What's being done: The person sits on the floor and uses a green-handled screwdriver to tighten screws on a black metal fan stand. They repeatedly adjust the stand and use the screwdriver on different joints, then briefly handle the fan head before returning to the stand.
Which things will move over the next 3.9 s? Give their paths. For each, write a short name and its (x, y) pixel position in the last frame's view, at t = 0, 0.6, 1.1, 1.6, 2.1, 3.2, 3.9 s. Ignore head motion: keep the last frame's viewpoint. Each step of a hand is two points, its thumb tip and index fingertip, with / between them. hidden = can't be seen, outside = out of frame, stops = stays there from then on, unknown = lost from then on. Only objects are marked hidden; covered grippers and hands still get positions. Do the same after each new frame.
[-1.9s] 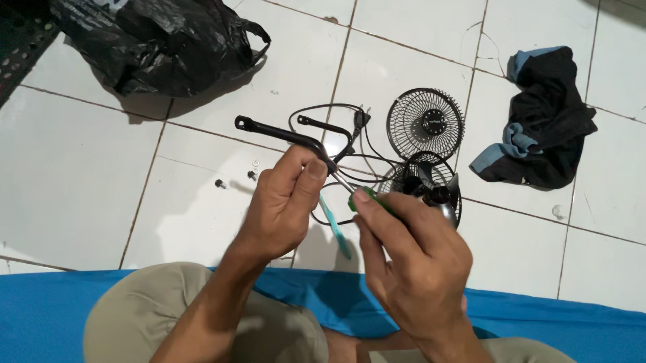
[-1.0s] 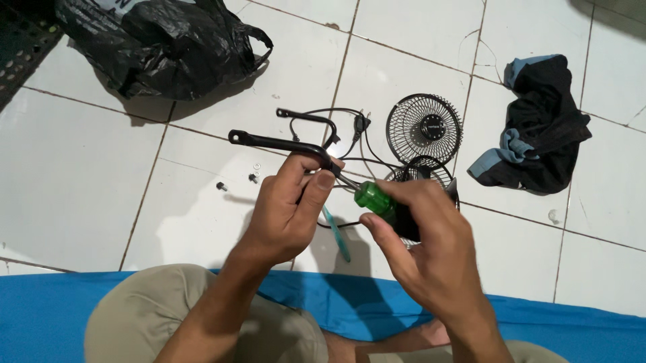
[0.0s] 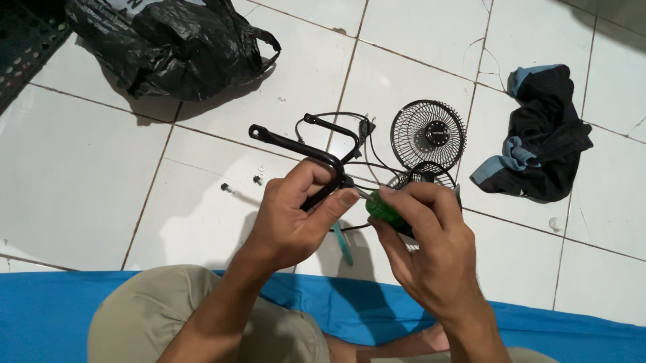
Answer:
black metal fan stand: (333, 162) (341, 162) (344, 167) (330, 153) (341, 166) (276, 132) (269, 126)
green-handled screwdriver: (382, 206) (384, 210) (388, 212) (391, 214) (385, 216) (385, 232) (386, 214)
teal toothbrush: (342, 241) (342, 241) (342, 241) (342, 241) (342, 241) (342, 241) (361, 201)
small black rubber foot: (347, 183) (353, 183) (361, 190) (369, 187) (362, 187) (297, 157) (283, 151)
left hand: (353, 194)/(335, 194) (356, 196)/(342, 197) (362, 206)/(352, 200) (354, 198)/(352, 177) (352, 190)/(344, 182) (288, 162)/(294, 161) (271, 154)/(281, 160)
right hand: (374, 221)/(386, 189) (371, 221)/(387, 192) (382, 216)/(380, 190) (372, 224)/(374, 180) (371, 222)/(367, 182) (372, 238)/(374, 220) (359, 205)/(364, 213)

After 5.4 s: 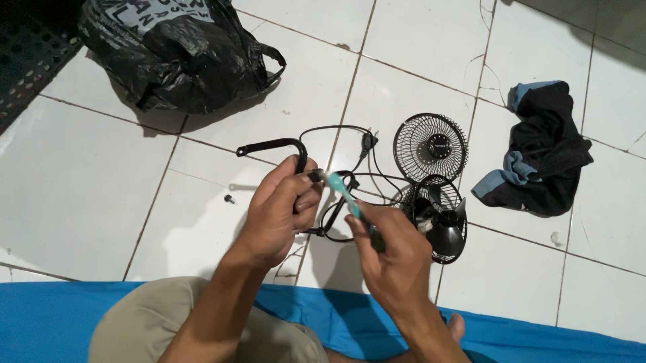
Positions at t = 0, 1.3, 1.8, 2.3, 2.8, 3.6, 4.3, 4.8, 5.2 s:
black metal fan stand: (301, 148) (298, 148) (306, 151) (327, 163) (331, 166) (312, 161) (309, 160) (307, 156) (302, 154)
green-handled screwdriver: (376, 239) (376, 234) (382, 235) (400, 235) (409, 231) (400, 237) (381, 240) (386, 239) (386, 238)
teal toothbrush: (353, 205) (351, 201) (357, 199) (373, 195) (382, 191) (369, 200) (352, 201) stops
small black rubber foot: (316, 175) (316, 174) (317, 183) (330, 202) (328, 204) (318, 181) (316, 181) (317, 177) (314, 174)
left hand: (305, 180)/(313, 174) (305, 177)/(309, 178) (307, 182)/(312, 185) (318, 200)/(322, 202) (319, 204)/(322, 206) (307, 176)/(302, 196) (306, 177)/(307, 194) (306, 177)/(316, 183) (303, 174)/(312, 180)
right hand: (352, 219)/(358, 205) (351, 215)/(356, 201) (359, 216)/(367, 202) (377, 213)/(384, 195) (385, 214)/(393, 199) (374, 219)/(380, 202) (361, 223)/(367, 206) stops

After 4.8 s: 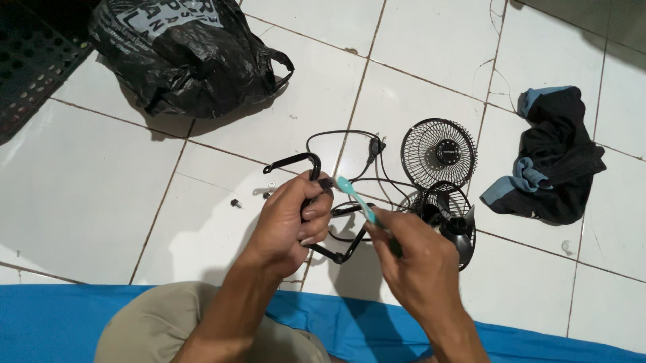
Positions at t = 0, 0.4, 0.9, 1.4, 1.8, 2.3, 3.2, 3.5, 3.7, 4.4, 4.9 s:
black metal fan stand: (315, 161) (311, 159) (301, 155) (280, 145) (300, 146) (360, 188) (361, 179) (361, 177) (365, 178) (366, 176) (378, 184)
green-handled screwdriver: (394, 246) (394, 245) (403, 239) (388, 236) (430, 223) (415, 261) (406, 258) (407, 257) (406, 257) (396, 263) (428, 235)
teal toothbrush: (365, 210) (366, 209) (377, 203) (376, 216) (374, 230) stops
small black rubber foot: (325, 183) (322, 179) (314, 174) (289, 166) (318, 185) (365, 236) (405, 210) (407, 209) (404, 210) (390, 219) (392, 209)
left hand: (314, 183)/(324, 189) (311, 179)/(320, 185) (306, 177)/(310, 180) (277, 169)/(285, 174) (309, 185)/(314, 187) (356, 231)/(356, 234) (349, 194)/(372, 211) (350, 195)/(372, 204) (355, 198)/(380, 202) (375, 221)/(387, 198) (364, 205)/(393, 201)
right hand: (373, 230)/(379, 214) (371, 231)/(377, 215) (381, 224)/(386, 211) (375, 234)/(389, 227) (404, 205)/(408, 199) (374, 244)/(374, 225) (415, 218)/(408, 215) (416, 217)/(408, 214) (414, 216)/(405, 215) (400, 227)/(392, 217) (399, 220)/(400, 207)

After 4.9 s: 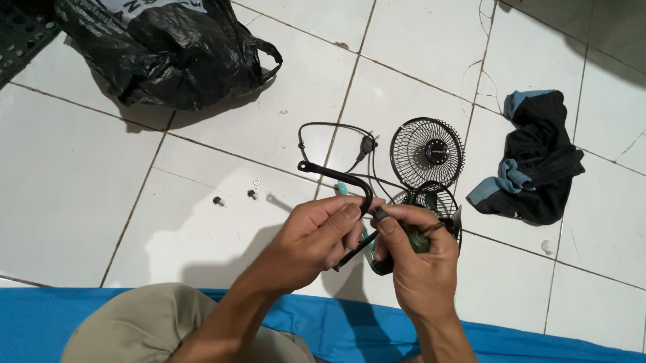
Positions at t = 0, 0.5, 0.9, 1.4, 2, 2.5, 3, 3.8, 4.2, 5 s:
black metal fan stand: (365, 189) (372, 193) (371, 196) (372, 196) (353, 188) (342, 183) (345, 187) (342, 187) (338, 185) (327, 190)
green-handled screwdriver: (414, 240) (414, 238) (420, 239) (421, 241) (402, 241) (394, 242) (389, 235) (395, 247) (393, 239) (385, 242)
small black rubber foot: (378, 214) (382, 215) (380, 220) (380, 219) (363, 210) (351, 208) (354, 205) (354, 207) (350, 205) (341, 209)
left hand: (351, 210)/(380, 206) (355, 213)/(379, 206) (361, 216)/(379, 207) (359, 220)/(378, 211) (355, 206)/(373, 213) (342, 197)/(362, 203) (348, 203)/(366, 207) (345, 212)/(361, 204) (343, 211)/(357, 205) (335, 207)/(335, 212)
right hand: (385, 224)/(386, 212) (388, 226)/(389, 213) (388, 227)/(387, 216) (387, 227)/(388, 217) (372, 245)/(398, 213) (382, 256)/(395, 217) (388, 255)/(385, 224) (390, 267)/(409, 234) (403, 266)/(407, 227) (388, 268)/(401, 233)

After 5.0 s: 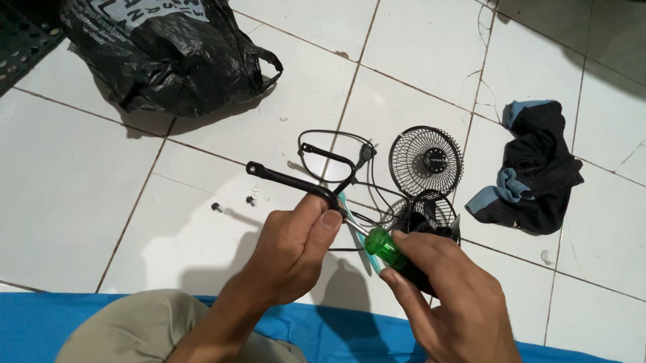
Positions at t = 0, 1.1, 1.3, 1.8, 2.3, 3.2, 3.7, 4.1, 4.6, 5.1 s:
black metal fan stand: (327, 195) (335, 203) (332, 202) (327, 203) (316, 199) (325, 197) (326, 196) (326, 200) (340, 221) (348, 245)
green-handled screwdriver: (385, 247) (386, 254) (388, 255) (382, 257) (369, 255) (375, 252) (377, 248) (376, 254) (406, 265) (394, 290)
small black rubber foot: (341, 214) (346, 223) (342, 221) (339, 222) (327, 218) (336, 215) (335, 216) (335, 220) (348, 234) (357, 260)
left hand: (335, 212)/(335, 217) (341, 224)/(334, 234) (327, 223)/(345, 217) (329, 225)/(341, 221) (320, 218)/(328, 219) (332, 218)/(323, 230) (321, 212)/(334, 215) (325, 216)/(322, 230) (333, 252)/(349, 196) (349, 278)/(366, 208)
right hand: (388, 273)/(400, 238) (401, 260)/(393, 244) (385, 289)/(403, 251) (393, 278)/(395, 246) (362, 279)/(380, 237) (380, 274)/(385, 244) (380, 275)/(395, 245) (385, 270)/(384, 244) (367, 262)/(373, 231) (347, 270)/(358, 249)

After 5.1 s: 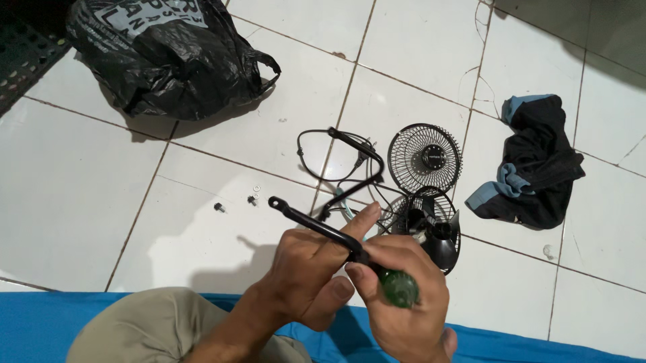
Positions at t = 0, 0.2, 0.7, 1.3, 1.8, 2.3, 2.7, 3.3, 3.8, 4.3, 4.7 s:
black metal fan stand: (350, 243) (352, 241) (333, 224) (331, 226) (351, 228) (351, 230) (335, 193) (328, 184) (329, 189) (339, 198) (286, 194)
green-handled screwdriver: (398, 287) (398, 295) (385, 294) (393, 283) (404, 289) (413, 273) (399, 243) (383, 230) (381, 233) (390, 245) (424, 219)
small black rubber foot: (360, 258) (362, 259) (337, 247) (334, 222) (360, 250) (364, 245) (350, 211) (341, 201) (341, 205) (350, 215) (295, 176)
left hand: (352, 276)/(368, 207) (353, 267)/(372, 208) (319, 215)/(370, 218) (320, 201)/(373, 194) (344, 227)/(383, 213) (343, 237)/(371, 199) (341, 208)/(355, 210) (328, 195)/(341, 208) (329, 202)/(332, 223) (337, 212)/(334, 234) (276, 165)/(305, 183)
right hand: (351, 268)/(362, 248) (350, 268)/(365, 250) (333, 279)/(344, 247) (346, 261)/(363, 237) (359, 262)/(370, 246) (361, 259)/(371, 242) (368, 259)/(396, 222) (382, 255)/(394, 223) (385, 254)/(395, 228) (388, 262)/(400, 235) (420, 240)/(430, 202)

